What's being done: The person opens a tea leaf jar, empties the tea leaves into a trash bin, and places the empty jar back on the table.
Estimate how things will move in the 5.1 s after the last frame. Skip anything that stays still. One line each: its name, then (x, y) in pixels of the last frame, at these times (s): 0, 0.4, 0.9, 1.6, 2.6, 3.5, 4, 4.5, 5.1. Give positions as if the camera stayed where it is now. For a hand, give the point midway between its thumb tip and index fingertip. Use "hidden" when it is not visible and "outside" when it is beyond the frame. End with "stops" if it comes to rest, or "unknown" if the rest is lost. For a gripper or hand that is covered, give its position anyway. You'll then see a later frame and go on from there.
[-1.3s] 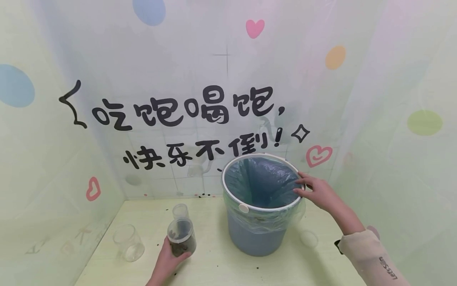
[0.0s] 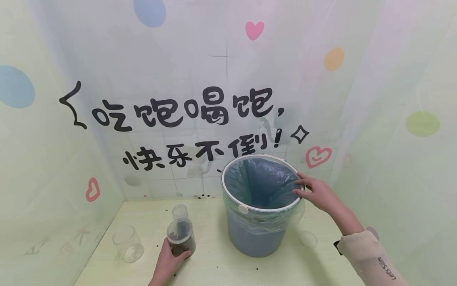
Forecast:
clear plastic tea leaf jar: (181, 239) (181, 239) (182, 239) (182, 238) (181, 230) (179, 217) (181, 203) (195, 174) (208, 162)
clear round jar lid: (180, 230) (180, 231) (181, 231) (181, 229) (180, 220) (178, 205) (181, 189) (201, 160) (217, 151)
left hand: (176, 241) (176, 242) (176, 243) (176, 241) (175, 233) (173, 219) (175, 205) (186, 177) (199, 164)
right hand: (286, 188) (286, 188) (286, 188) (286, 188) (286, 188) (286, 188) (286, 185) (267, 164) (225, 144)

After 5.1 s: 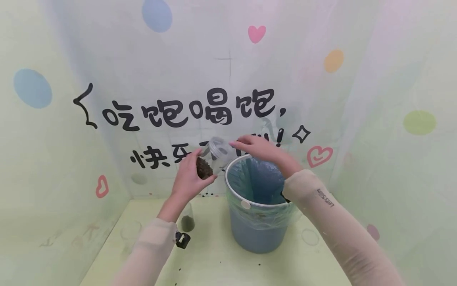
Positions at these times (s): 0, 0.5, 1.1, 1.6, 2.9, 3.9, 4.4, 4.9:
clear plastic tea leaf jar: (212, 160) (215, 160) (215, 160) (216, 159) (216, 162) (219, 164) stops
clear round jar lid: (221, 149) (224, 150) (225, 151) (226, 150) (225, 150) (228, 154) (228, 158) (229, 158)
left hand: (203, 162) (205, 162) (206, 162) (206, 161) (207, 164) (210, 168) stops
right hand: (228, 143) (213, 143) (214, 145) (214, 145) (211, 146) (216, 155) (217, 143) (220, 152)

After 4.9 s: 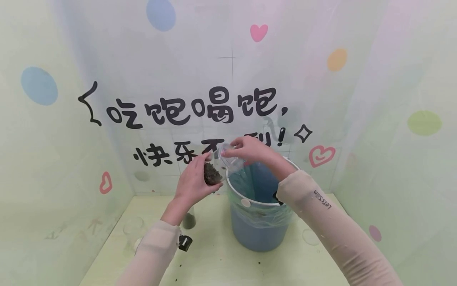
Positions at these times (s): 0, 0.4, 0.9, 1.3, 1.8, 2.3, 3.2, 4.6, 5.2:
clear plastic tea leaf jar: (220, 165) (220, 165) (220, 167) (219, 168) (219, 169) (219, 170) (219, 170) (212, 173) (209, 174)
clear round jar lid: (230, 156) (229, 156) (229, 157) (228, 157) (229, 160) (230, 161) (230, 162) (234, 159) (250, 157)
right hand: (221, 150) (219, 149) (220, 153) (219, 155) (220, 154) (219, 157) (218, 155) (222, 157) (237, 155)

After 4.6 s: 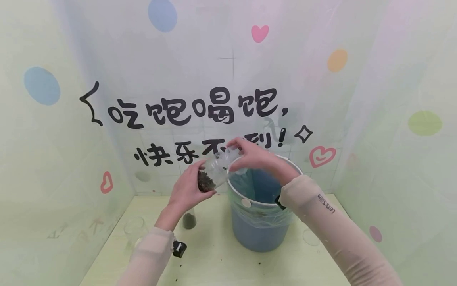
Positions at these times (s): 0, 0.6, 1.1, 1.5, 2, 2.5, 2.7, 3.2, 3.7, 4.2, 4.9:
clear round jar lid: (235, 160) (251, 157) (261, 157) (269, 158) (280, 160) (291, 164) (297, 165) (313, 172) (327, 185) (329, 204) (328, 240)
right hand: (223, 158) (237, 155) (248, 156) (256, 157) (267, 158) (279, 160) (286, 161) (303, 167) (318, 180) (320, 203) (322, 239)

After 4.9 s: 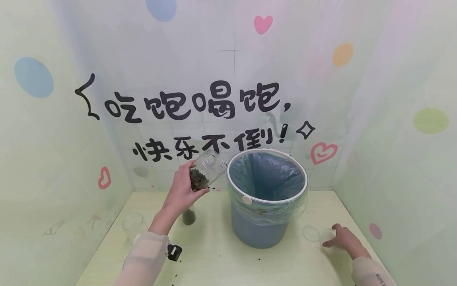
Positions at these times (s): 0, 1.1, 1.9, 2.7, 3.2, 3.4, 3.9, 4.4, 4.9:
clear plastic tea leaf jar: (207, 171) (208, 172) (209, 172) (209, 173) (210, 173) (210, 173) (210, 173) (212, 171) (218, 157)

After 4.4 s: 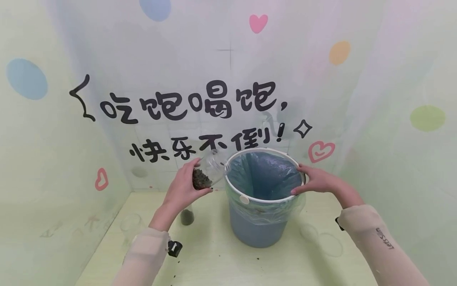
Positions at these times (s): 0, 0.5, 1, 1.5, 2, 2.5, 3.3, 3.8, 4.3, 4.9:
clear plastic tea leaf jar: (209, 171) (215, 157) (225, 148) (230, 151) (234, 155) (236, 159) (236, 161) (236, 159) (239, 160) (241, 163)
left hand: (200, 174) (204, 162) (211, 151) (215, 151) (219, 153) (221, 155) (222, 158) (220, 160) (224, 160) (225, 161)

